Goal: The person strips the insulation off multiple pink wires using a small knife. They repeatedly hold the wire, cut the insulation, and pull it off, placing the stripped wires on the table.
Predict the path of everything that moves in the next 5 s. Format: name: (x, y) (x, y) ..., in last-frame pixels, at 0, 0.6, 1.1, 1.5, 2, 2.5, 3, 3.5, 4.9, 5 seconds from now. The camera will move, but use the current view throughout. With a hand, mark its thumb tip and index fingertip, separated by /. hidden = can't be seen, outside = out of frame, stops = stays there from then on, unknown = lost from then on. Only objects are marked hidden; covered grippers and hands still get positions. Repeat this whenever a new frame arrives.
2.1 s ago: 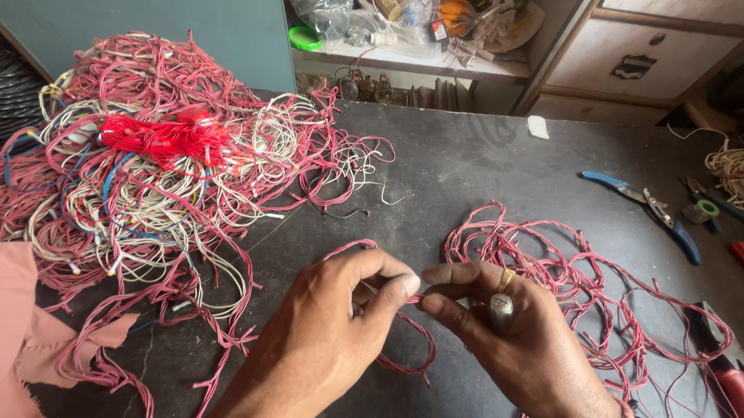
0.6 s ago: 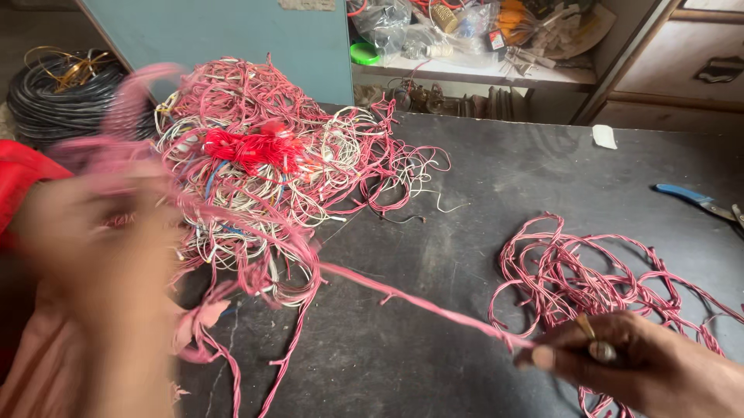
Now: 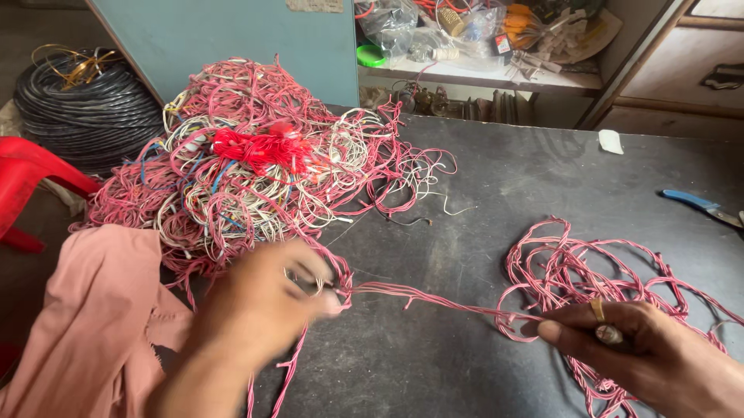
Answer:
twisted pink wire string: (430, 298) (455, 241) (434, 341) (454, 371) (499, 376) (487, 386) (495, 390) (504, 384) stops
small knife with clear handle: (609, 336) (667, 292) (612, 332) (583, 360) (563, 372) (534, 375) (539, 378) (586, 333) (528, 357) (528, 358)
left hand: (334, 302)/(315, 284) (205, 256)/(190, 244) (214, 222)/(194, 197) (357, 295)/(345, 273) (488, 367)/(481, 356) (478, 367)/(478, 360) (481, 359)/(480, 348) (478, 358)/(475, 354) (467, 373)/(474, 358) (467, 373)/(474, 358)
right hand: (557, 336)/(543, 326) (608, 279)/(601, 279) (569, 339)/(550, 326) (539, 372)/(527, 365) (511, 381)/(505, 380) (501, 388)/(502, 377) (506, 398)/(515, 389) (675, 283)/(631, 303) (612, 319)/(580, 346) (608, 320)/(578, 346)

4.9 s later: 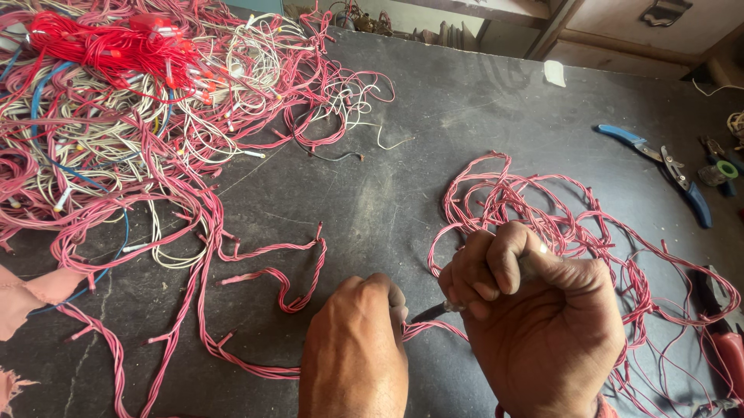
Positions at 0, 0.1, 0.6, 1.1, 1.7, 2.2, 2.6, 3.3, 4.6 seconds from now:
right hand: (553, 253)/(513, 287) (548, 254)/(511, 287) (552, 253)/(514, 287) (551, 252)/(513, 285) (547, 246)/(506, 275) (544, 245)/(503, 266) (548, 243)/(508, 264) stops

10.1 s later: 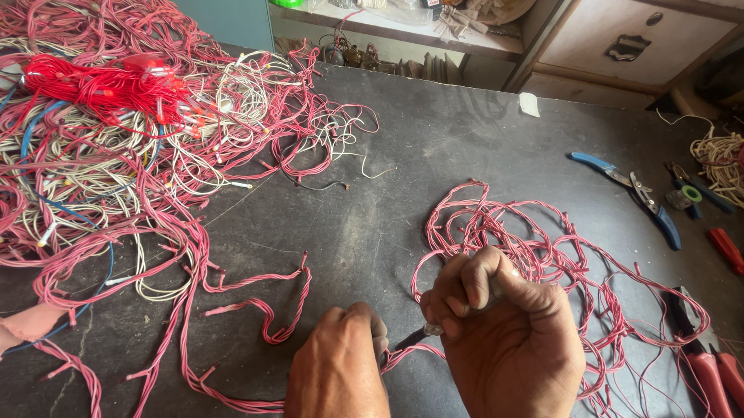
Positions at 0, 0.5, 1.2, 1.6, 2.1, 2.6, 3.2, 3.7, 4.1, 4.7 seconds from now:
twisted pink wire string: (410, 349) (410, 348) (412, 349) (415, 348) (418, 347) (412, 332) (434, 327) (389, 376) (398, 385) (396, 378)
small knife with clear handle: (432, 329) (431, 328) (434, 330) (452, 315) (556, 349) (500, 346) (571, 309) (483, 343) (464, 357) (452, 329)
left hand: (366, 342)/(373, 331) (368, 341)/(374, 332) (369, 344)/(374, 332) (374, 343)/(378, 329) (373, 336)/(371, 325) (363, 329)/(359, 315) (379, 316)/(381, 297) (320, 373)/(309, 335) (383, 368)/(382, 358) (377, 348)/(368, 349)
right hand: (519, 278)/(482, 298) (518, 279)/(482, 299) (518, 281)/(484, 301) (557, 267)/(516, 286) (512, 359)/(509, 347) (460, 372)/(463, 363) (499, 327)/(477, 292) (443, 373)/(432, 359) (426, 387)/(415, 374) (411, 354)/(412, 342)

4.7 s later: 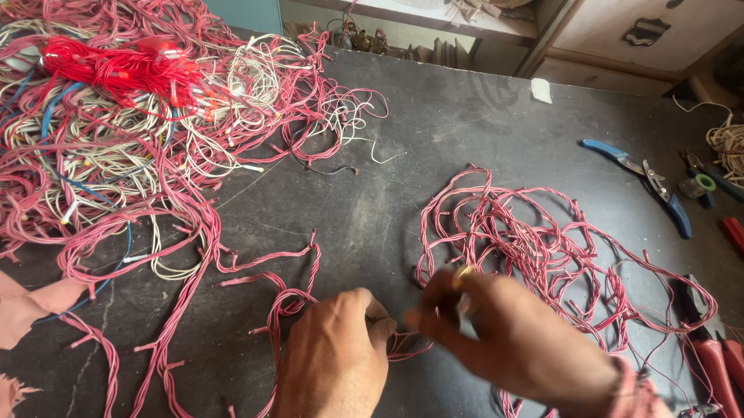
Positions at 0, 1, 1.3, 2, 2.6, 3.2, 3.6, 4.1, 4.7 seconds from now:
small knife with clear handle: (463, 305) (440, 316) (441, 315) (439, 315) (440, 314) (440, 313) (440, 313) (436, 312) (534, 263)
right hand: (422, 328)/(423, 318) (535, 269)/(496, 292) (532, 267)/(497, 291) (525, 262)/(491, 289) (529, 262)/(496, 288) (532, 266)/(496, 289) (530, 266)/(494, 288) (522, 265)/(490, 290) (569, 226)/(521, 260)

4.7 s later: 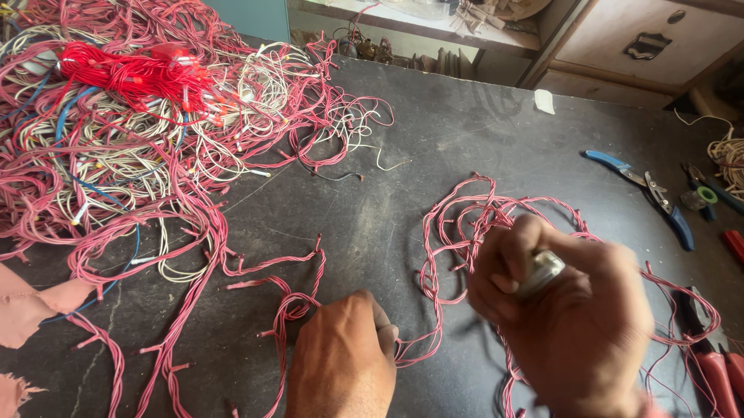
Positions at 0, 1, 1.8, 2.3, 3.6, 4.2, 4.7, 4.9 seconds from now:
twisted pink wire string: (418, 355) (367, 344) (429, 318) (411, 339) (418, 343) (420, 345) (424, 345) (428, 341)
small knife with clear handle: (538, 274) (454, 327) (505, 308) (469, 327) (469, 321) (467, 320) (468, 313) (526, 277)
left hand: (387, 330)/(377, 323) (271, 288)/(260, 280) (419, 340)/(408, 314) (396, 355)/(400, 310) (407, 364)/(407, 325) (411, 347)/(407, 335) (406, 352)/(408, 338) (406, 354)/(404, 339)
right hand: (573, 238)/(526, 271) (430, 343)/(425, 328) (454, 319)/(450, 312) (432, 342)/(424, 332) (434, 334)/(433, 322) (431, 341)/(435, 329) (425, 326)/(428, 316) (542, 239)/(490, 279)

